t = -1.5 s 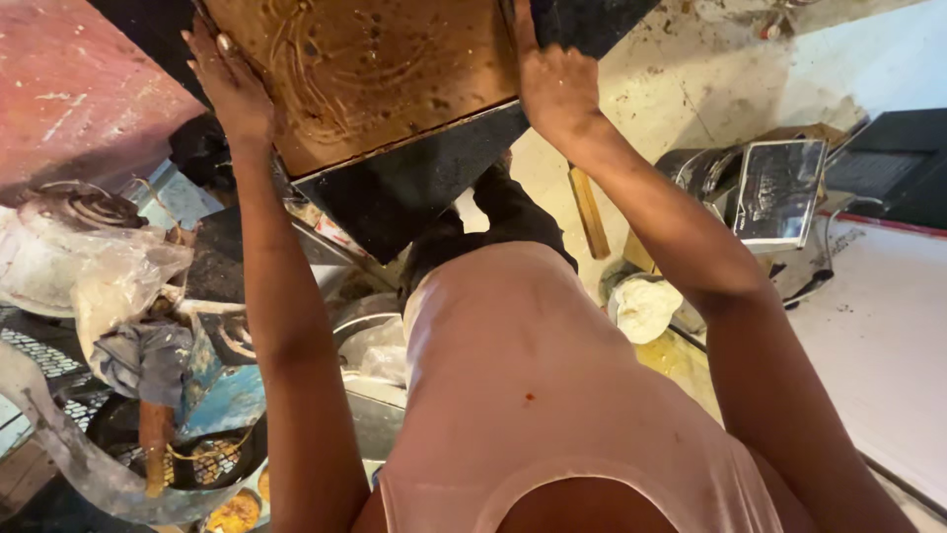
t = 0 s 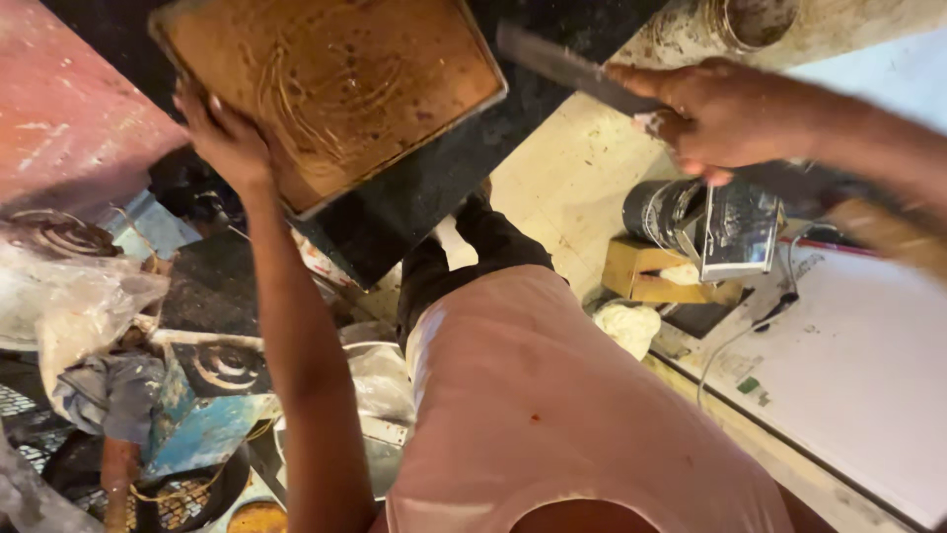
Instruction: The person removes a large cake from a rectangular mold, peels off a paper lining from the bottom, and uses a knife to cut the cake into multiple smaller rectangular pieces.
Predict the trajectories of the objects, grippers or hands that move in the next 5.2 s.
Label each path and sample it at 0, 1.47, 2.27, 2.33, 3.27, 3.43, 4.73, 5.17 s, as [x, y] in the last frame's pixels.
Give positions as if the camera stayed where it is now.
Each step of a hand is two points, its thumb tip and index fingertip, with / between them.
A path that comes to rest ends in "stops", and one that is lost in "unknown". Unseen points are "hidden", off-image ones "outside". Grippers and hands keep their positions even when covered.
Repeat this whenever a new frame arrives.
rectangular metal baking pan: [329, 77] [335, 61] [316, 46] [314, 44] [331, 29] [330, 27] [367, 60] [373, 64]
large brown rectangular cake: [329, 77] [335, 61] [316, 46] [314, 44] [331, 29] [330, 27] [367, 60] [373, 64]
long knife with wooden handle: [718, 145] hidden [594, 101] [562, 116] [617, 145] [627, 150] [517, 85] [515, 91]
left hand: [217, 102]/[184, 84] [242, 72]/[207, 58] [325, 140]/[266, 159] [361, 155]/[296, 179] [220, 65]/[190, 46] [224, 60]/[189, 40] [283, 80]/[250, 52] [285, 80]/[253, 48]

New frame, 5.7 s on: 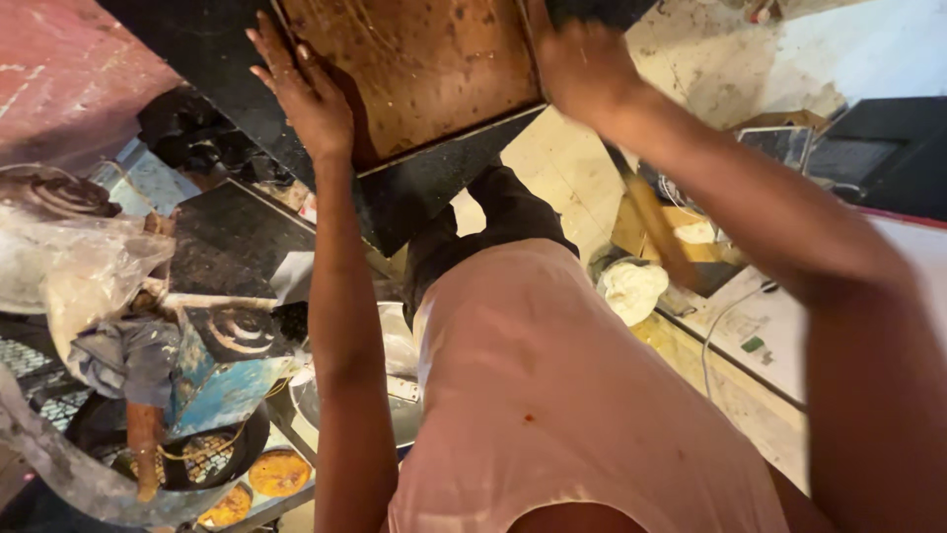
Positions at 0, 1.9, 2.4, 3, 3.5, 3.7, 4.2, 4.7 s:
rectangular metal baking pan: [407, 44] [404, 57] [361, 48] [357, 55] [349, 5] [379, 50] [425, 83] [400, 76]
large brown rectangular cake: [407, 44] [398, 46] [352, 34] [345, 42] outside outside [384, 54] [419, 98]
long knife with wooden handle: [589, 116] [666, 258] [886, 116] outside stops
left hand: [304, 51]/[264, 19] [233, 26]/[220, 15] [222, 81]/[194, 52] [248, 141]/[245, 139] [221, 202]/[186, 207] [302, 240]/[253, 236] [381, 202]/[332, 196] [303, 188]/[286, 196]
right hand: [557, 53]/[542, 6] [625, 174]/[604, 121] [708, 133]/[700, 85] outside outside outside outside outside

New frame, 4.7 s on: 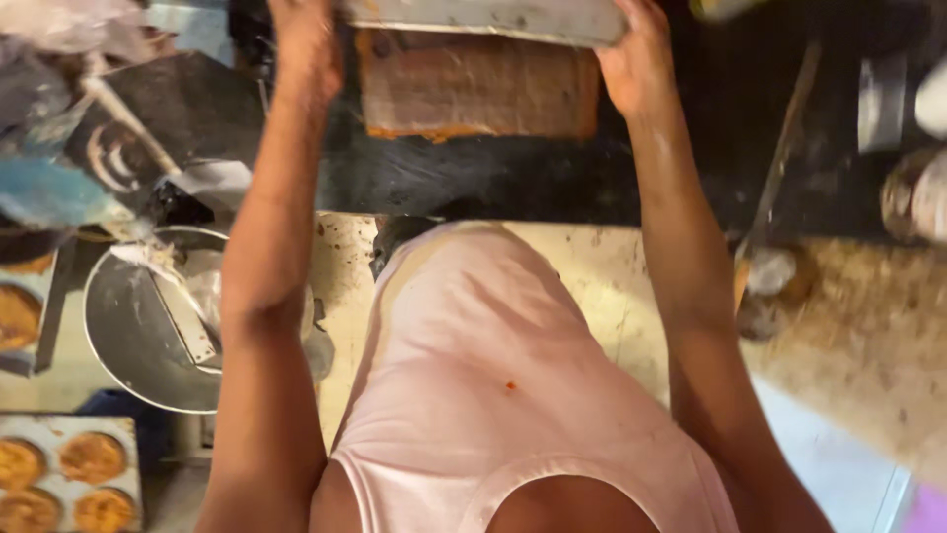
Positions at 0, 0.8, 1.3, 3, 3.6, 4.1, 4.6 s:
rectangular metal baking pan: [476, 12] outside hidden hidden hidden hidden hidden
large brown paper lining sheet: [485, 81] [485, 81] [485, 81] [485, 81] [464, 96] [541, 103] [615, 110]
left hand: outside outside outside [313, 100]/[299, 90] [330, 188]/[341, 188] [361, 172]/[352, 140] [410, 113]/[405, 62]
right hand: outside [136, 234]/[82, 247] outside [360, 233]/[352, 216] [344, 200]/[348, 189] unknown

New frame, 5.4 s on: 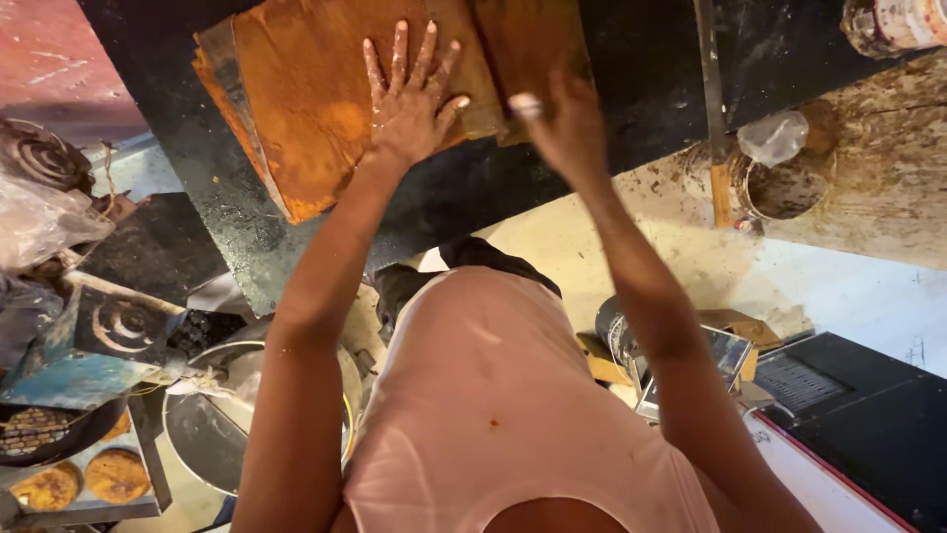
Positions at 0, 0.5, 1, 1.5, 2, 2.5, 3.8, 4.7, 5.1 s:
large brown rectangular cake: [348, 86] [348, 86] [348, 86] [348, 86] [348, 86] [348, 86] [348, 86] [313, 107] [257, 75]
large brown paper lining sheet: [530, 52] [498, 9] outside [537, 65] [540, 70] [596, 64] outside hidden hidden
narrow brown paper lining strip: [241, 111] [241, 111] [241, 111] [243, 145] [229, 142] [258, 270] hidden hidden hidden
left hand: [463, 97]/[448, 39] [448, 83]/[437, 32] [396, 62]/[390, 33] [217, 26]/[192, 25] [141, 57]/[146, 69] [150, 309]/[162, 308] [349, 120]/[307, 80] [189, 69]/[167, 59] [106, 177]/[86, 102]
right hand: [524, 108]/[547, 78] [497, 42]/[507, 38] outside [586, 120]/[591, 96] [589, 121]/[594, 102] [629, 114]/[627, 105] outside [399, 19]/[410, 8] [422, 52]/outside

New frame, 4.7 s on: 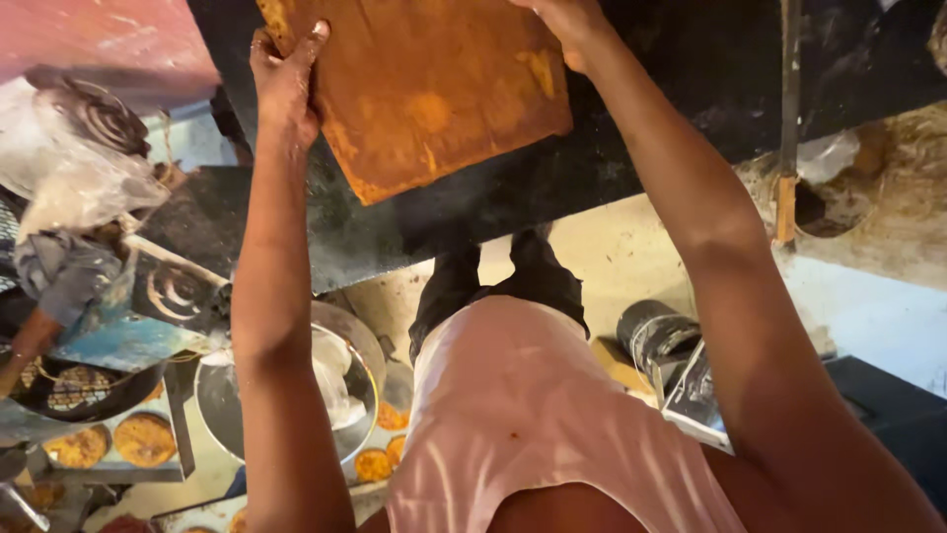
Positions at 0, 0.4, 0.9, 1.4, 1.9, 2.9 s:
large brown rectangular cake: [429, 74] [406, 34] [447, 158] [452, 132] [468, 63] [466, 93]
long knife with wooden handle: [789, 107] [789, 107] [789, 107] [789, 107] [789, 107] [711, 154]
left hand: [318, 26]/[292, 16] [254, 121]/[234, 48] [319, 185]/[363, 156] [420, 140]/[385, 100] [466, 105]/[445, 54] [449, 115]/[423, 71]
right hand: outside [555, 24]/outside [562, 124]/[549, 102] [505, 124]/[520, 93] [561, 105]/[578, 62] [682, 213]/[683, 195]

